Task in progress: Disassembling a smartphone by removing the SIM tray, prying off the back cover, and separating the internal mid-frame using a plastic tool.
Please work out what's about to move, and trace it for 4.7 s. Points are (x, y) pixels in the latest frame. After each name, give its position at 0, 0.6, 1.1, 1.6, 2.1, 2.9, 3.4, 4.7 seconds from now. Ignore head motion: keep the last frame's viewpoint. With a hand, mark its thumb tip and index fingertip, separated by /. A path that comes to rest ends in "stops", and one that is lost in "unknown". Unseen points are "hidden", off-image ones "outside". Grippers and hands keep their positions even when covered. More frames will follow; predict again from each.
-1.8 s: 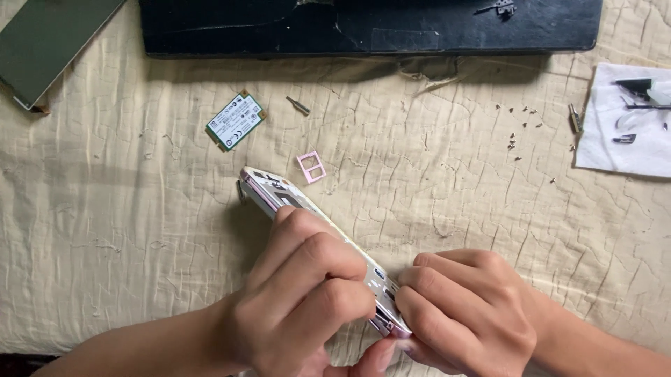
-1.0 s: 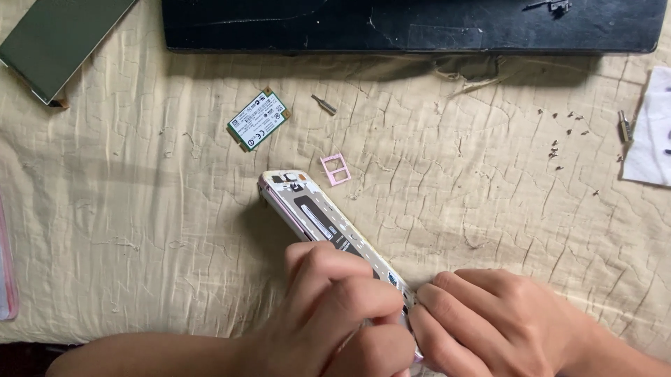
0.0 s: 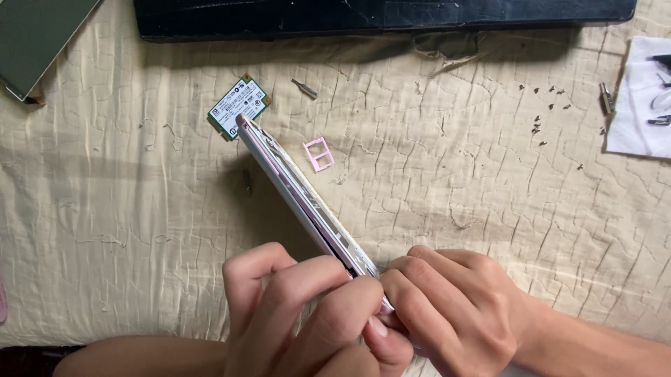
smartphone body with battery and circuit board: (318, 213) (314, 195) (351, 178) (379, 235) (370, 244) (360, 244) (356, 245) (331, 256)
pink Samsung back cover: (306, 218) (305, 201) (335, 204) (381, 187) (361, 217) (368, 221) (364, 220) (353, 227)
white plastic tool: hidden hidden (470, 298) (499, 221) (581, 224) (510, 268) (478, 298) (421, 321)
left hand: (362, 317)/(360, 344) (376, 301)/(365, 338) (300, 279)/(288, 181) (396, 225)/(374, 152) (350, 245)/(333, 228) (322, 256)/(344, 233) (324, 263)/(343, 230) (310, 259)/(344, 230)
right hand: (381, 317)/(396, 296) (399, 290)/(403, 270) (426, 269)/(435, 285) (470, 150)/(463, 218) (512, 197)/(484, 209) (442, 223)/(432, 204) (431, 223)/(404, 217) (358, 257)/(361, 240)

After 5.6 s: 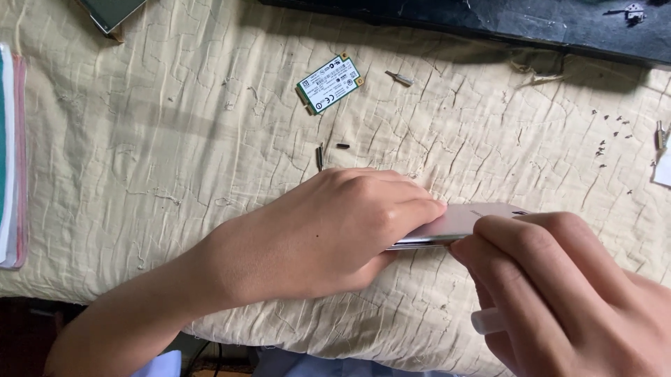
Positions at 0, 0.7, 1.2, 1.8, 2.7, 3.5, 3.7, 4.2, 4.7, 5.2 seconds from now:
smartphone body with battery and circuit board: (419, 245) (478, 200) (407, 184) (383, 224) (361, 276) (394, 287) (435, 275) (569, 249) (624, 300) (590, 280)
pink Samsung back cover: (451, 222) (473, 165) (430, 220) (412, 254) (394, 265) (401, 291) (445, 279) (579, 251) (636, 300) (604, 277)
white plastic tool: (491, 320) (560, 273) (529, 210) (488, 243) (471, 187) (435, 200) (448, 199) (567, 141) (615, 199) (588, 177)
left hand: (401, 237)/(439, 226) (400, 191)/(412, 55) (374, 240)/(447, 108) (348, 280)/(419, 192) (273, 107)/(362, 159) (351, 100)/(366, 177) (357, 109)/(362, 184) unknown
right hand: (520, 268)/(472, 233) (493, 203)/(509, 175) (436, 212)/(460, 160) (403, 281)/(434, 217) (387, 225)/(422, 212) (374, 277)/(364, 213) (395, 282)/(375, 214) (501, 165)/(476, 148) (554, 240)/(525, 185) (565, 135)/(539, 195)

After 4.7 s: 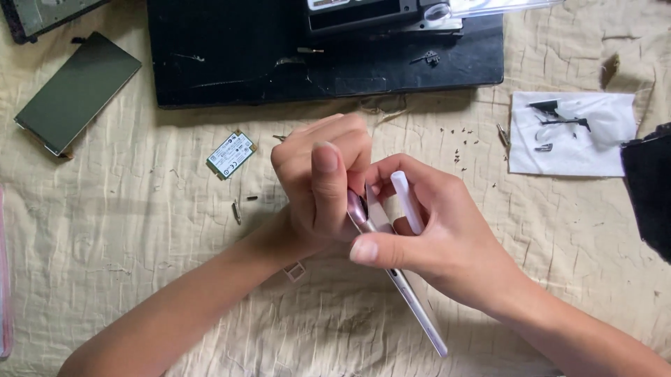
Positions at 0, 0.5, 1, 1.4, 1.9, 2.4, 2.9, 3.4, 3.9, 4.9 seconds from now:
smartphone body with battery and circuit board: (398, 278) (396, 267) (393, 264) (392, 268) (392, 266) (395, 239) (400, 234) (412, 231) (407, 224) (402, 256)
pink Samsung back cover: (406, 275) (404, 263) (403, 264) (401, 266) (402, 260) (411, 225) (420, 211) (429, 213) (430, 211) (415, 250)
white plastic tool: (408, 201) (400, 187) (394, 175) (394, 177) (386, 177) (486, 220) (452, 249) (460, 233) (559, 193) (476, 181)
small pink single-slot SIM tray: hidden hidden hidden hidden hidden hidden hidden hidden (488, 196) (416, 184)
left hand: (325, 150)/(343, 193) (352, 147)/(353, 185) (353, 143)/(353, 186) (351, 146)/(354, 186) (350, 142)/(347, 184) (362, 125)/(355, 178) (379, 118)/(364, 171) (382, 120)/(363, 173) (379, 118)/(363, 173) (348, 157)/(352, 196)
right hand: (353, 243)/(362, 202) (377, 159)/(377, 207) (374, 164)/(374, 206) (373, 166)/(376, 208) (365, 170)/(380, 213) (417, 202)/(425, 220) (444, 258)/(458, 250) (449, 246)/(457, 246) (508, 202)/(514, 217) (445, 194)/(442, 192)

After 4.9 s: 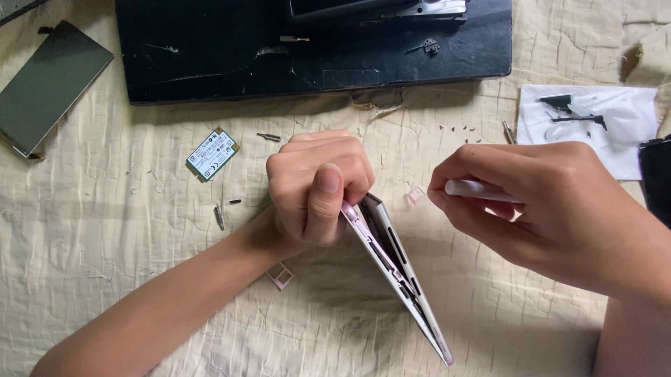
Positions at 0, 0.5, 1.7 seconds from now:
smartphone body with battery and circuit board: (394, 281) (395, 287) (343, 245)
pink Samsung back cover: (409, 274) (409, 285) (476, 200)
white plastic tool: (480, 191) (422, 217) hidden
left hand: (332, 172)/(342, 208) (335, 185)/(346, 208) (316, 262)/(320, 262)
right hand: (445, 204)/(443, 202) (370, 260)/(356, 219) (491, 223)/(451, 101)

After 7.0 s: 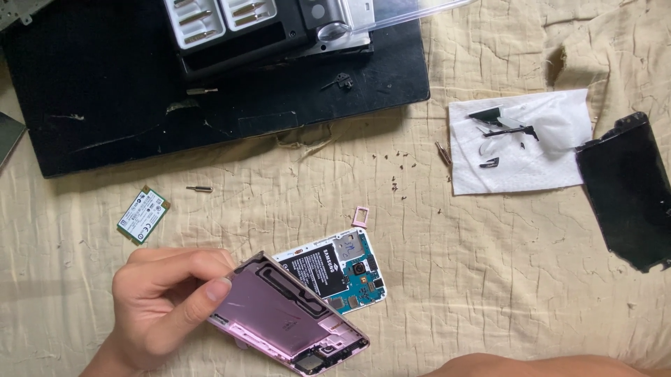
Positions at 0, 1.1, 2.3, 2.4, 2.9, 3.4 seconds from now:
pink Samsung back cover: (281, 316) (255, 288) (258, 214) (258, 213) (239, 258) (227, 283)
white plastic tool: hidden (366, 355) (401, 202) (398, 207) (395, 251) (388, 240)
left hand: (224, 283)/(230, 299) (187, 250)/(205, 273) (178, 264)/(166, 216) (177, 256)/(165, 204) (169, 286)/(176, 278) (156, 327)/(187, 277)

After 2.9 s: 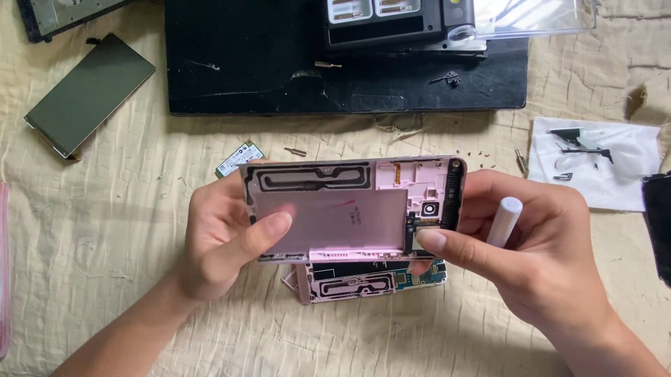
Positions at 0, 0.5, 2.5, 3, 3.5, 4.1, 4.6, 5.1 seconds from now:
pink Samsung back cover: (352, 209) (334, 230) (324, 213) (333, 225) (343, 209) (333, 206) (337, 195) (345, 201)
white plastic tool: (503, 222) (487, 217) hidden hidden hidden hidden hidden hidden
left hand: (286, 222)/(288, 219) (275, 253)/(298, 220) (275, 198)/(308, 157) (284, 200)/(320, 149) (299, 228)/(306, 192) (301, 231)/(309, 165) (321, 233)/(299, 101) (330, 238)/(312, 105)
right hand: (425, 244)/(431, 217) (439, 197)/(407, 218) outside outside outside outside outside outside

